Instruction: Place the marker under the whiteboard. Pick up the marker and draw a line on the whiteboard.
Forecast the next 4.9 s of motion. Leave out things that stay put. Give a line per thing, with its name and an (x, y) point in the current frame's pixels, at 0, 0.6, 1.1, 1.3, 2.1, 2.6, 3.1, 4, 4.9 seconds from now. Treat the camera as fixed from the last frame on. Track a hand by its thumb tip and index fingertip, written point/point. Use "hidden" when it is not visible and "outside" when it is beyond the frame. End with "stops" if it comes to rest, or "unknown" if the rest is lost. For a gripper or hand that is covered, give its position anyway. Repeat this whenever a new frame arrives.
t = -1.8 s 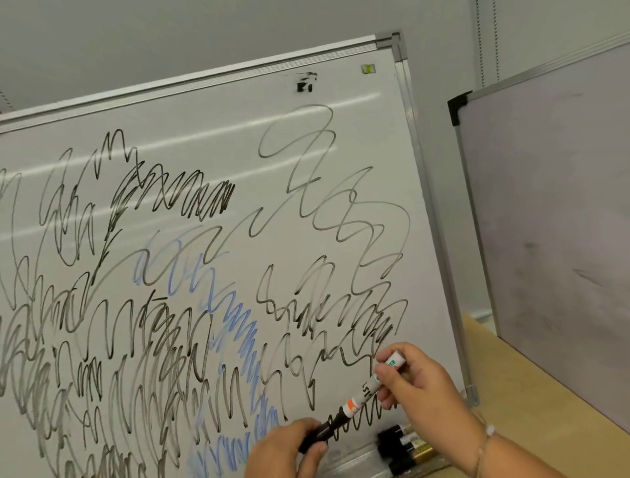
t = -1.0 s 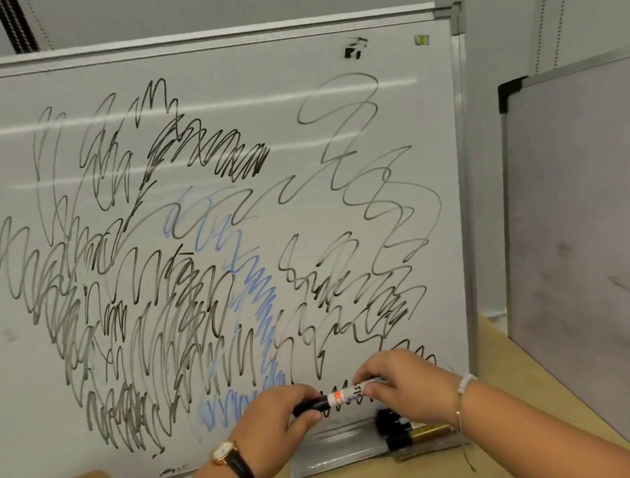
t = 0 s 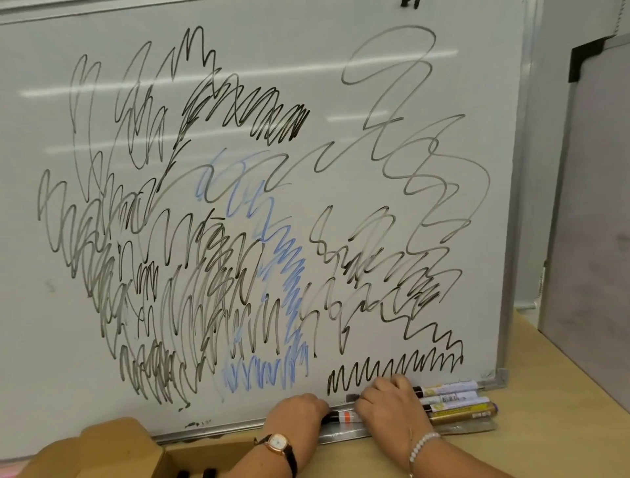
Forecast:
black marker with yellow-striped white barrel: hidden hidden hidden hidden (225, 420) (224, 399) (285, 356) (253, 369) (340, 375)
black cap of yellow-striped marker: hidden hidden hidden hidden (194, 391) (202, 396) (227, 403) (229, 425) (359, 415)
left hand: (315, 412)/(326, 403) (250, 417)/(248, 415) outside outside (212, 390)/(213, 388) (218, 396)/(219, 390) (223, 410)/(221, 399) (238, 423)/(228, 412) (310, 429)/(294, 355)
right hand: (372, 443)/(368, 428) outside outside/(338, 476) outside (202, 443)/(218, 389) (213, 404)/(209, 388) (291, 316)/(289, 331) (260, 335)/(259, 344) (321, 372)/(319, 356)

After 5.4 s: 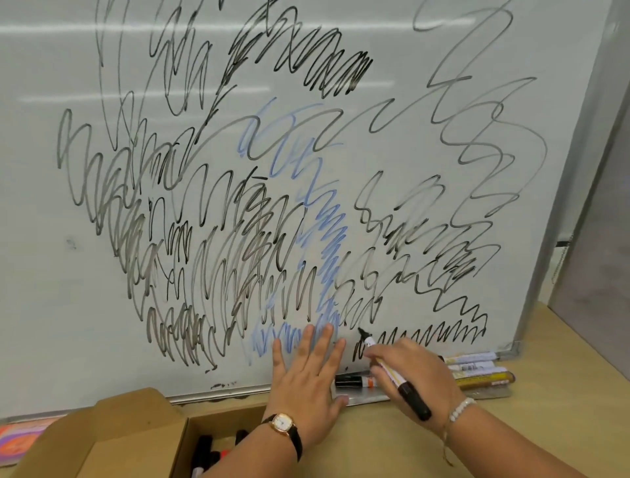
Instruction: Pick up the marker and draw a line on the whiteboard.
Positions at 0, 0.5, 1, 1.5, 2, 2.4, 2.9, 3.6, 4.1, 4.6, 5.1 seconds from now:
black marker with yellow-striped white barrel: (388, 368) (427, 348) (438, 347) (445, 361) (441, 343) (360, 349) (133, 314) (116, 328) (102, 327) (37, 289) (14, 219)
black cap of yellow-striped marker: (414, 401) (454, 384) (465, 383) (475, 398) (465, 384) (383, 377) (154, 334) (136, 359) (123, 358) (67, 307) (49, 247)
left hand: (345, 395)/(334, 335) (341, 394)/(332, 337) (342, 398)/(334, 335) (342, 398)/(334, 336) (343, 398)/(337, 335) (314, 368)/(314, 325) (116, 320)/(84, 270) (96, 346)/(85, 287) (98, 344)/(81, 285) (84, 307)/(9, 245) (75, 310)/(6, 248)
right hand: (370, 366)/(362, 350) (410, 343)/(397, 328) (424, 341)/(409, 327) (429, 355)/(418, 340) (425, 338)/(411, 323) (339, 354)/(335, 327) (95, 334)/(112, 300) (96, 342)/(104, 322) (86, 336)/(91, 318) (10, 296)/(23, 278) outside

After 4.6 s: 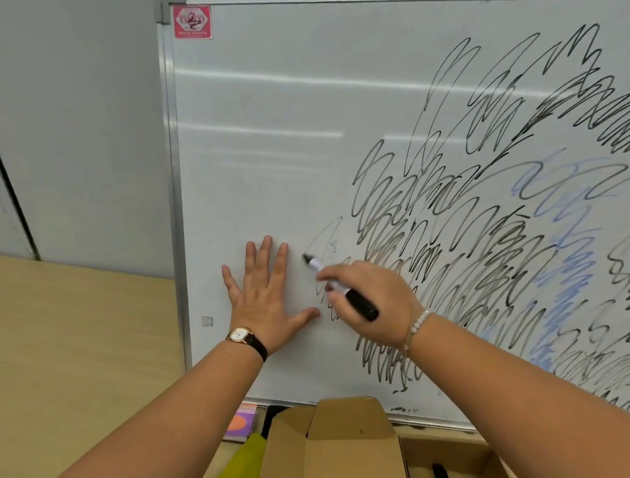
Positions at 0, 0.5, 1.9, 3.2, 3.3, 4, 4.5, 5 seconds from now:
black marker with yellow-striped white barrel: (337, 283) (347, 222) (381, 313) (330, 344) (336, 360) (380, 364) (365, 353) (352, 366)
black cap of yellow-striped marker: (362, 305) (370, 250) (409, 345) (355, 366) (360, 379) (410, 396) (392, 382) (376, 393)
left hand: (317, 305)/(278, 240) (316, 307)/(279, 243) (311, 312)/(280, 250) (297, 326)/(268, 264) (298, 327)/(269, 265) stops
right hand: (328, 285)/(315, 271) (338, 224)/(326, 210) (373, 317)/(359, 306) (322, 346)/(308, 333) (327, 359)/(313, 350) (374, 369)/(360, 358) (357, 357)/(344, 346) (344, 369)/(333, 357)

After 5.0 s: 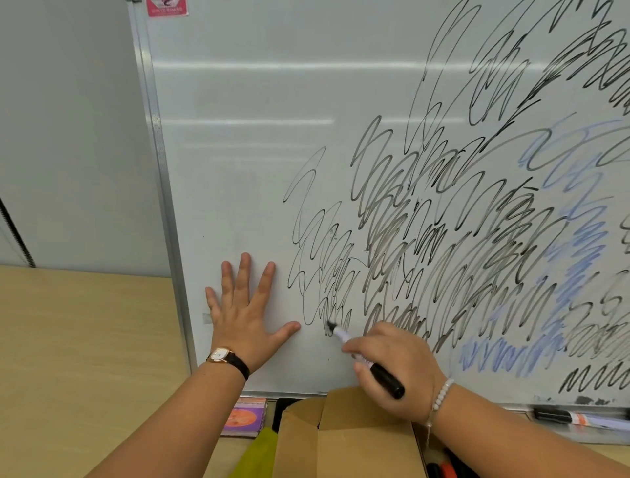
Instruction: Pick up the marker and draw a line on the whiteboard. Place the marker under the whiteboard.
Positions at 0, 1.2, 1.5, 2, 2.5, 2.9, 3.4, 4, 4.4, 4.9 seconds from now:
black marker with yellow-striped white barrel: (360, 355) (346, 184) (348, 114) (315, 71) (355, 156) (348, 234) (383, 228) (406, 286) (534, 273) (601, 284)
black cap of yellow-striped marker: (387, 380) (375, 204) (379, 130) (344, 76) (389, 172) (376, 253) (359, 220) (388, 285) (439, 294) (500, 308)
left hand: (298, 321)/(268, 260) (290, 253)/(263, 203) (283, 196)/(252, 140) (283, 180)/(251, 123) (266, 183)/(239, 131) (275, 196)/(255, 148) (315, 229)/(325, 204) (386, 280)/(397, 274) (432, 294)/(450, 285) (498, 311)/(516, 306)
right hand: (352, 358)/(341, 347) (342, 178)/(326, 170) (343, 103)/(327, 102) (306, 61)/(290, 63) (346, 149)/(329, 145) (338, 239)/(319, 233) (370, 224)/(369, 236) (392, 281)/(377, 260) (510, 257)/(506, 261) (624, 270)/(622, 264)

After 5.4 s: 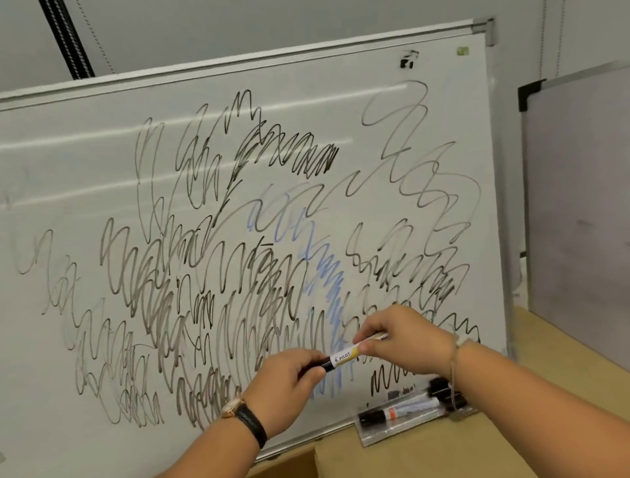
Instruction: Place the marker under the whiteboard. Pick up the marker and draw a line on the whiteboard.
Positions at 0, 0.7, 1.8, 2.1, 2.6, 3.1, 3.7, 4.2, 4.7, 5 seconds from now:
black marker with yellow-striped white barrel: (352, 352) (413, 415) (407, 420) (402, 425) (402, 425) (402, 425) (402, 425) (402, 425) hidden hidden
white marker with black lettering: hidden hidden outside outside outside outside (383, 377) (406, 283) (433, 126) (421, 76)
black cap of yellow-striped marker: (319, 366) (378, 428) (374, 428) (374, 428) (374, 428) (374, 428) (374, 428) (374, 428) hidden hidden
black cap of white marker: hidden hidden outside outside hidden hidden hidden hidden hidden (314, 74)
left hand: (323, 363)/(334, 354) (374, 426)/(374, 415) (303, 436)/(303, 429) outside outside outside (361, 412)/(361, 409) (393, 297)/(405, 331) (380, 173)/(366, 199) (326, 62)/(323, 46)
right hand: (352, 341)/(349, 340) (418, 438)/(413, 425) (430, 444)/(414, 423) (430, 470)/(418, 465) outside/(407, 469) outside/(398, 456) (374, 371)/(372, 378) (386, 277)/(390, 296) (416, 123)/(418, 130) (388, 80)/(386, 77)

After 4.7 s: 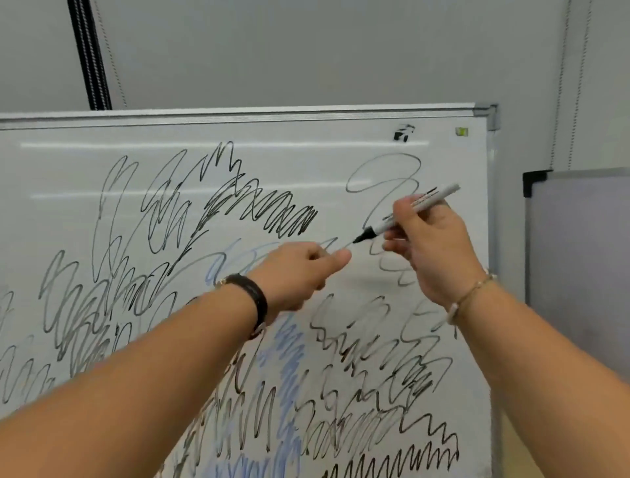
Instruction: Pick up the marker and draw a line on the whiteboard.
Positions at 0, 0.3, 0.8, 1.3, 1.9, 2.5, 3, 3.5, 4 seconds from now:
white marker with black lettering: (408, 212) (396, 159) (359, 176) (379, 191) (430, 186) (417, 149) (374, 138) (438, 147) (466, 167)
black cap of white marker: hidden (299, 135) (300, 122) (300, 124) (300, 132) stops
left hand: (349, 248)/(332, 274) (310, 126)/(312, 110) (300, 118)/(301, 119) (298, 120)/(306, 100) (299, 127)/(305, 96) stops
right hand: (396, 201)/(397, 208) (369, 153)/(367, 151) (338, 177)/(329, 170) (361, 188)/(351, 187) (408, 183)/(402, 178) (395, 144)/(391, 137) (359, 133)/(347, 135) (423, 138)/(416, 128) (454, 159)/(441, 151)

